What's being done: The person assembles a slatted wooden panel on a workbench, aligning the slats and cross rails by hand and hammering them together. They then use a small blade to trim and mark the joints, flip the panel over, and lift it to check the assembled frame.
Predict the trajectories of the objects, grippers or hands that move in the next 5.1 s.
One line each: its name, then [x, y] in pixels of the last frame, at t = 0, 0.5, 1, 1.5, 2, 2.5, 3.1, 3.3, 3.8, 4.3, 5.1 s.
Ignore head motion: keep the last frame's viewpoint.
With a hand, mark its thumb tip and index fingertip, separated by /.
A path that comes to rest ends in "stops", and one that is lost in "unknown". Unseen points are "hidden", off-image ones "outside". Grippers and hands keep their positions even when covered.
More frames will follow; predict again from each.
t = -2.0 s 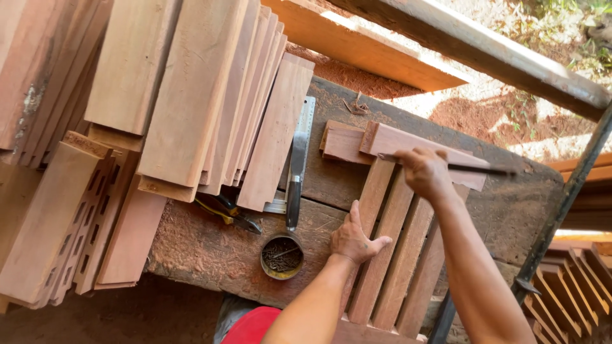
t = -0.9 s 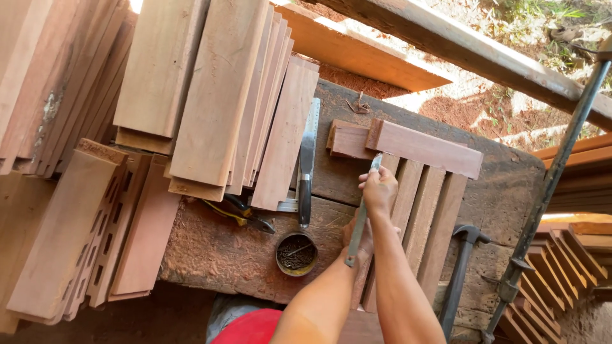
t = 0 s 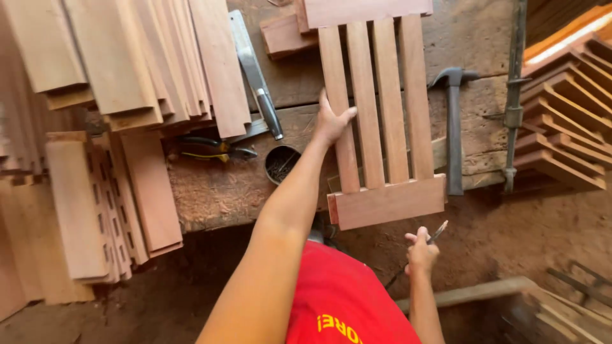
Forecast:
slatted wooden panel: [378, 107] [372, 117] [378, 116] [374, 133] stops
thin steel blade: [419, 253] [400, 256] [409, 233] [421, 221] [412, 226] [416, 229] [430, 234] [435, 239] [426, 243] [419, 245] [434, 239]
left hand: [355, 110]/[325, 94] [351, 159]/[337, 153] [355, 161]/[336, 151] [257, 246]/[242, 238] [285, 325]/[269, 323] [271, 321]/[254, 319] [260, 319]/[243, 317] stops
right hand: [422, 228]/[413, 233] [397, 236]/[392, 230] [393, 220]/[391, 208] [387, 213]/[386, 206] [378, 214]/[376, 207] [388, 221]/[384, 210] [389, 218]/[388, 211] [393, 220]/[395, 215] [395, 226]/[390, 216] [385, 228]/[381, 219] [396, 222]/[393, 211]

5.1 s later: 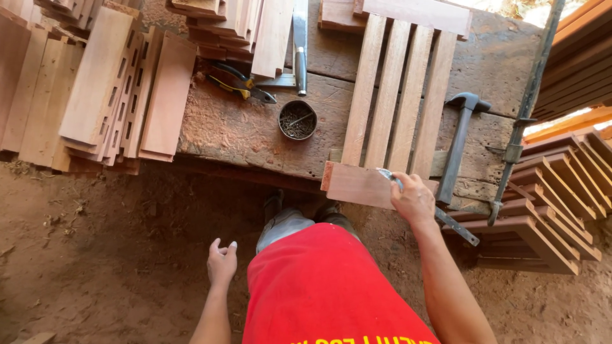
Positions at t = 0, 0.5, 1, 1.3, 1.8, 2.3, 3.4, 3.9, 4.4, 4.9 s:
right hand: [394, 181]/[394, 172] [393, 182]/[393, 177] [393, 177]/[392, 177] [393, 179]/[392, 179] [387, 181]/[386, 179] [382, 179]/[381, 179] [386, 178]/[384, 175] [383, 178]/[384, 180] [387, 178]/[387, 177] [385, 183]/[384, 181]

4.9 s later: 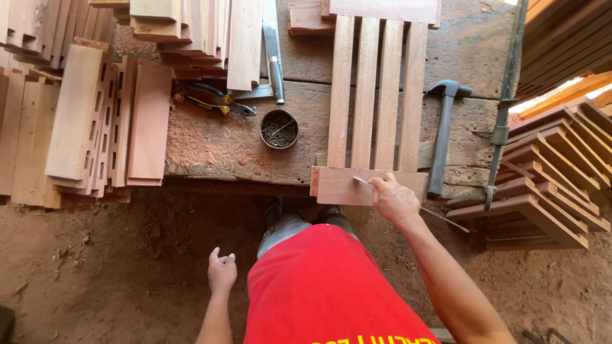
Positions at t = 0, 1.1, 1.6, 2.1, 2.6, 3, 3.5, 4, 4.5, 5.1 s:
thin steel blade: [411, 203] [398, 144] [422, 175] [423, 177] [426, 183] [430, 193] [424, 196] [424, 194] [430, 191] [437, 191]
left hand: [229, 256]/[216, 249] [240, 283]/[225, 280] [231, 261]/[215, 255] [239, 267]/[222, 261] [240, 270]/[223, 265] [243, 265]/[226, 258] [239, 271]/[222, 264] [238, 269]/[221, 262] [239, 270]/[223, 263] [245, 268]/[228, 260]
right hand: [373, 181]/[372, 180] [390, 150]/[392, 158] [400, 164]/[395, 165] [398, 166]/[392, 165] [395, 173]/[389, 171] [393, 179]/[386, 175] [388, 177]/[382, 175] [386, 178]/[383, 175] [392, 175]/[388, 174] [399, 178]/[394, 177]

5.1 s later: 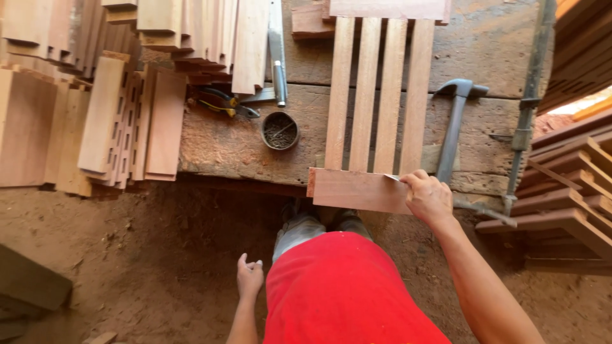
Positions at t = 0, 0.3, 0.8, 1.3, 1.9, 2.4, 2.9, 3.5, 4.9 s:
slatted wooden panel: [378, 103] [378, 103] [378, 103] [390, 71] [390, 64] [385, 81] [381, 77] [376, 88] [378, 13]
thin steel blade: [449, 200] [443, 204] [424, 191] [426, 139] [452, 182] [424, 234] [425, 226] [427, 217] [577, 135]
claw hammer: [451, 134] [451, 134] [451, 134] [451, 134] [451, 134] [451, 134] [464, 121] stops
left hand: [258, 264]/[244, 256] [269, 254]/[255, 246] [295, 197]/[287, 183] [337, 183]/[328, 172] [333, 178]/[327, 164] [332, 183]/[322, 166] [328, 180]/[315, 164] [324, 181]/[315, 172] [274, 69]/[258, 32]
right hand: [408, 184]/[404, 183] [405, 183]/[399, 179] [384, 179]/[378, 173] [380, 153]/[378, 157] [448, 165]/[442, 160] [426, 204]/[433, 209] [441, 182]/[460, 183] [423, 185]/[427, 187] [528, 116]/[566, 80]

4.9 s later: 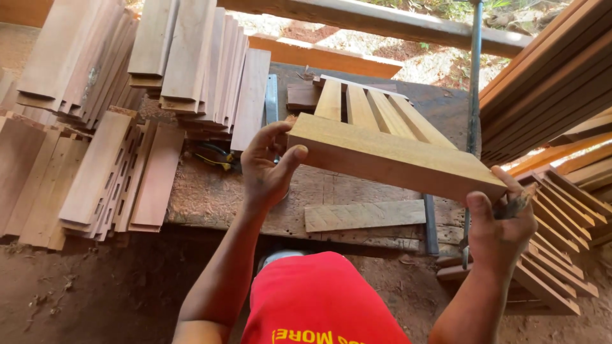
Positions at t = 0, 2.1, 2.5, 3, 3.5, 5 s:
slatted wooden panel: [373, 119] [410, 67] [388, 72] [394, 74] [414, 70] [415, 73]
thin steel blade: [512, 205] [389, 265] [375, 252] [361, 210] [352, 203] [358, 197]
left hand: [304, 151]/[293, 125] outside [390, 23]/outside [362, 97]/[338, 53] [374, 117]/[347, 74] [372, 130]/[347, 88]
right hand: [479, 192]/[496, 170] [389, 237]/[384, 231] [366, 239]/[368, 222] [351, 194]/[356, 179] [348, 189]/[347, 173] [346, 185]/[346, 173]

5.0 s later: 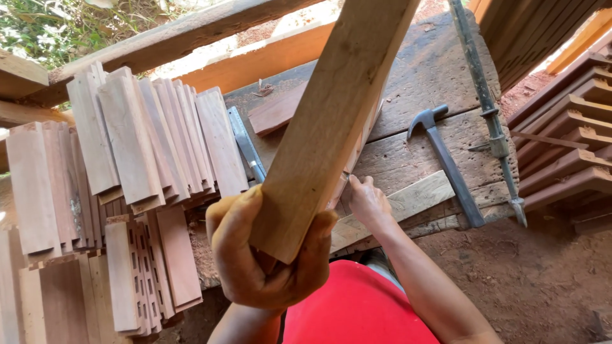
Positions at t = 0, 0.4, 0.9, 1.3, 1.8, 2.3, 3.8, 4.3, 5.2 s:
slatted wooden panel: [339, 129] [336, 130] [333, 127] [331, 112] [268, 94] [271, 87] [199, 232] [231, 222] [352, 185]
thin steel blade: [373, 203] [378, 204] [380, 203] [391, 212] [408, 259] [414, 255] [303, 185] [360, 190] [427, 278]
left hand: [319, 211]/[257, 199] [319, 216]/[251, 202] [320, 210]/[252, 198] [250, 164]/[185, 143] [96, 101]/[53, 31] [179, 13]/[114, 18] [105, 341]/outside [132, 291]/[134, 294] [287, 134]/[273, 133]
right hand: [356, 195]/[351, 181] [361, 197]/[356, 182] [365, 196]/[360, 184] [378, 201]/[373, 192] [399, 253]/[396, 239] [404, 244]/[402, 231] [292, 154]/[290, 164] [345, 162]/[345, 170] [419, 250]/[438, 249]

